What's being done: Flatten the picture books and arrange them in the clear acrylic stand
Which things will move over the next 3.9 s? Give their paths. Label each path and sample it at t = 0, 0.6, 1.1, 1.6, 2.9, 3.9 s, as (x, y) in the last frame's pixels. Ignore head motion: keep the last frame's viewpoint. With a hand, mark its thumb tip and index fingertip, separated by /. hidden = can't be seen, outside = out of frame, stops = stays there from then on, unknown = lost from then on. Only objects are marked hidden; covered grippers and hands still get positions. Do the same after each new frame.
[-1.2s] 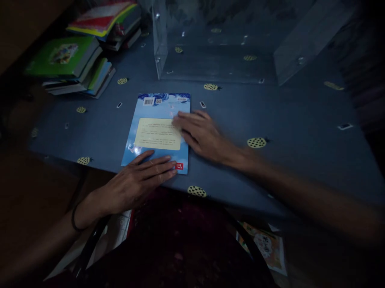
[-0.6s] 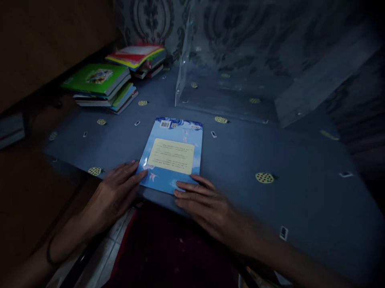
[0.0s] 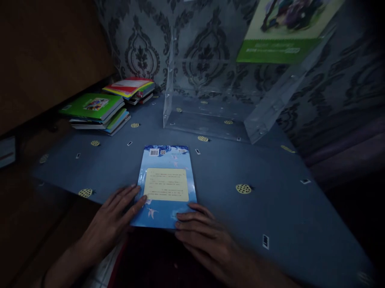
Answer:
blue fairy-tale picture book: (167, 183) (174, 144) (157, 175) (158, 176) (164, 171) (159, 173)
right hand: (185, 242)/(173, 237) (198, 162)/(194, 159) (190, 163)/(191, 174) (148, 158)/(145, 149) (195, 147)/(187, 141) (152, 156)/(149, 146)

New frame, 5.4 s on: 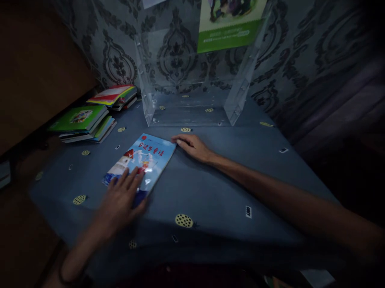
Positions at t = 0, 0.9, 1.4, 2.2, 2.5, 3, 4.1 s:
blue fairy-tale picture book: (141, 164) (138, 152) (138, 146) (139, 148) (139, 148) (140, 148) (137, 155)
left hand: (143, 196)/(143, 173) (158, 165)/(161, 156) (154, 156)/(156, 156) (154, 153)/(153, 161) (154, 153)/(153, 160) (155, 156)/(156, 162) (126, 162)/(126, 155)
right hand: (176, 142)/(168, 141) (175, 147)/(168, 147) (173, 155)/(164, 154) (173, 158)/(159, 151) (173, 158)/(160, 152) (174, 157)/(160, 147) (174, 164)/(163, 164)

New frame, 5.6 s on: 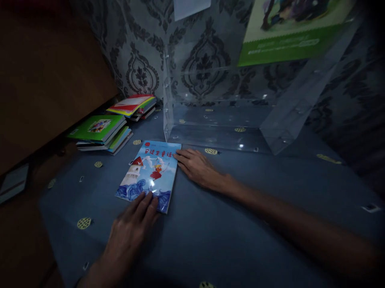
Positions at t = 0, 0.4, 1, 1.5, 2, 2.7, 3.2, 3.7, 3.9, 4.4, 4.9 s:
blue fairy-tale picture book: (152, 174) (155, 170) (157, 168) (157, 168) (158, 169) (153, 171) (153, 173) (152, 171) (154, 170) (152, 172) (144, 177)
left hand: (155, 210)/(158, 197) (163, 210)/(162, 194) (158, 206)/(162, 195) (154, 202)/(160, 195) (152, 201)/(161, 196) (148, 204)/(158, 199) (149, 173)/(154, 162) (149, 155)/(151, 147) (148, 155)/(151, 147) (142, 155)/(146, 145) unknown
right hand: (178, 162)/(172, 156) (174, 170)/(168, 168) (174, 174)/(166, 172) (173, 184)/(164, 183) (172, 189)/(162, 189) (172, 217)/(160, 211) (176, 216)/(158, 213) (149, 183)/(147, 170) (154, 164)/(159, 151) (153, 186)/(169, 163) (148, 206)/(164, 173)

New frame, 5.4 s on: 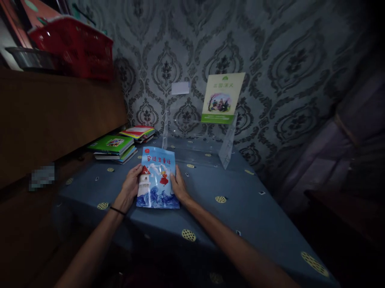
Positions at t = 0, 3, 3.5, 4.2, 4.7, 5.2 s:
blue fairy-tale picture book: (158, 178) (208, 163) (212, 162) (206, 160) (216, 105) (230, 69)
right hand: (170, 173)/(173, 164) (223, 171)/(216, 164) unknown

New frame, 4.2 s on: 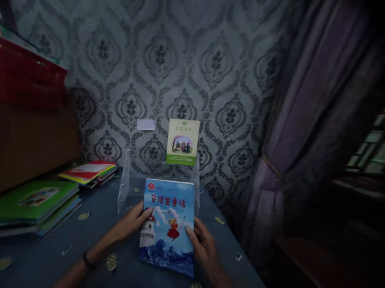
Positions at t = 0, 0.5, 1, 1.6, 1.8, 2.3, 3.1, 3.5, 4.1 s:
blue fairy-tale picture book: (168, 226) (176, 153) (185, 118) (185, 132) (185, 133) (184, 138) (182, 142) stops
left hand: (153, 207)/(157, 207) (163, 148)/(159, 150) (172, 116)/(170, 112) (173, 128)/(172, 125) (174, 130)/(172, 127) (172, 133)/(170, 134) (171, 136)/(171, 136) stops
right hand: (184, 225)/(179, 217) (191, 160)/(189, 155) unknown

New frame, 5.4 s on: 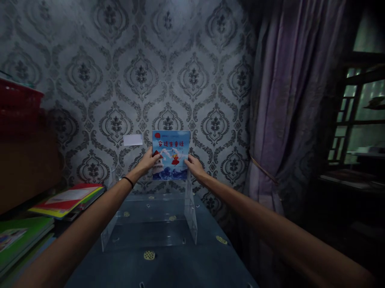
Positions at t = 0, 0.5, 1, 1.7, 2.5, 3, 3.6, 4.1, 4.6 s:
blue fairy-tale picture book: (171, 155) (171, 155) (171, 155) (161, 163) stops
bright green picture book: (17, 238) (17, 238) (17, 238) (17, 238) outside outside outside outside outside
left hand: (161, 154)/(161, 146) (159, 156)/(158, 152) (149, 167)/(148, 158) (57, 248)/(68, 240) (8, 262)/(1, 247) (7, 272)/(7, 258) outside outside outside
right hand: (184, 160)/(179, 157) (184, 160)/(180, 157) (188, 162)/(187, 158) outside unknown

